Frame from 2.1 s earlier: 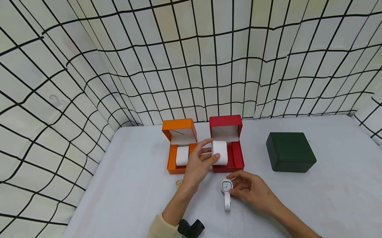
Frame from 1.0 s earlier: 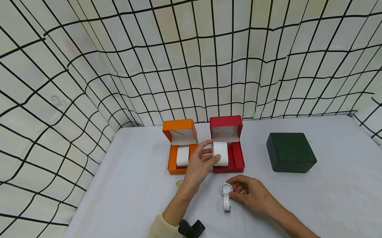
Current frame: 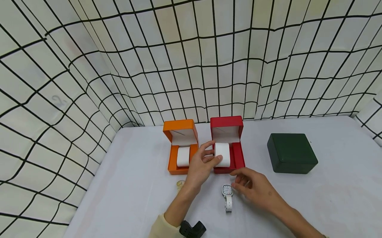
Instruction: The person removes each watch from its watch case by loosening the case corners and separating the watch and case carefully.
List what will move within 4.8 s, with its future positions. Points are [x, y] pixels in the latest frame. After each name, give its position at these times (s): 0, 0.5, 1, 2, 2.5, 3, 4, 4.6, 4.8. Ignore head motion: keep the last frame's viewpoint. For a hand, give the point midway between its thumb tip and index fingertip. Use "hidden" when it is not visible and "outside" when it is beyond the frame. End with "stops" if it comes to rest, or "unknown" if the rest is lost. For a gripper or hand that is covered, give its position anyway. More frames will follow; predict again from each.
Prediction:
left hand: [211, 148] [212, 149] [214, 150] [216, 154] stops
right hand: [223, 180] [227, 164] [225, 160] [225, 157] stops

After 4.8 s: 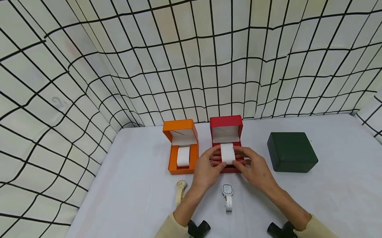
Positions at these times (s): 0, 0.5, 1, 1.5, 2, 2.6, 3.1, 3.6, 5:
left hand: [216, 155] [216, 155] [216, 156] [216, 156] [216, 156] [216, 156] [218, 154] [232, 152] [256, 159]
right hand: [226, 155] [226, 156] [226, 157] [225, 157] [225, 158] [225, 159] [236, 153] [247, 149] [281, 147]

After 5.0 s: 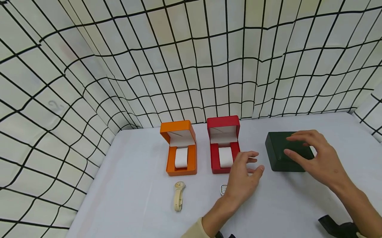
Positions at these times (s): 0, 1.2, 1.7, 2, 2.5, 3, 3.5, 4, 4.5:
left hand: [254, 160] [263, 164] [265, 163] [268, 161] [270, 159] [270, 156] stops
right hand: [278, 147] [283, 150] [284, 150] [284, 151] [285, 151] [286, 152] [286, 152] [286, 151] [286, 149]

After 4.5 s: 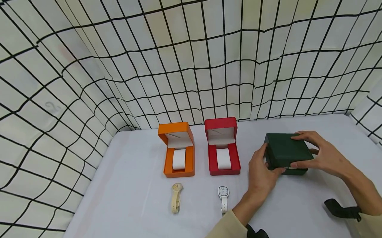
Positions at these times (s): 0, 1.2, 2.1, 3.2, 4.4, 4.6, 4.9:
dark green watch box: [288, 153] [288, 153] [288, 152] [286, 150] [286, 145] stops
right hand: [284, 150] [284, 138] [284, 134] [285, 128] [293, 125] [296, 130] [297, 134]

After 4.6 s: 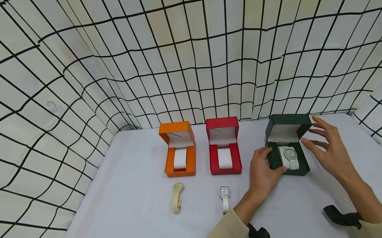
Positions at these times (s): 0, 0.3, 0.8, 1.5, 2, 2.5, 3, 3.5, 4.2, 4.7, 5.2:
pale green watch: [291, 157] [291, 157] [291, 157] [291, 156] [290, 155] [293, 156] [295, 153] [299, 152] [295, 154] [294, 158] [294, 160]
white watch cushion: [285, 158] [285, 158] [285, 158] [285, 158] [284, 157] [286, 156] [288, 153] [290, 152] [289, 155] [287, 157] [286, 160]
left hand: [271, 156] [271, 156] [271, 156] [271, 156] [271, 156] [271, 156] [271, 157] [270, 156] [275, 146] [280, 150] [280, 153]
right hand: [298, 129] [299, 134] [283, 150] [279, 154] [278, 154] [280, 156] [284, 153] [286, 151] [285, 152] [281, 156] [280, 159]

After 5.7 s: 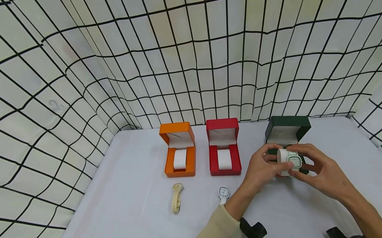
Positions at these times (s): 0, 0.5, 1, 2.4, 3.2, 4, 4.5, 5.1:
pale green watch: [294, 163] [296, 164] [297, 165] [301, 163] [303, 166] [303, 175] [301, 185] [298, 199]
left hand: [279, 157] [279, 157] [280, 159] [277, 158] [278, 157] [271, 150] stops
right hand: [279, 161] [280, 161] [282, 163] [287, 160] [293, 159] [293, 165] [290, 175] [286, 187]

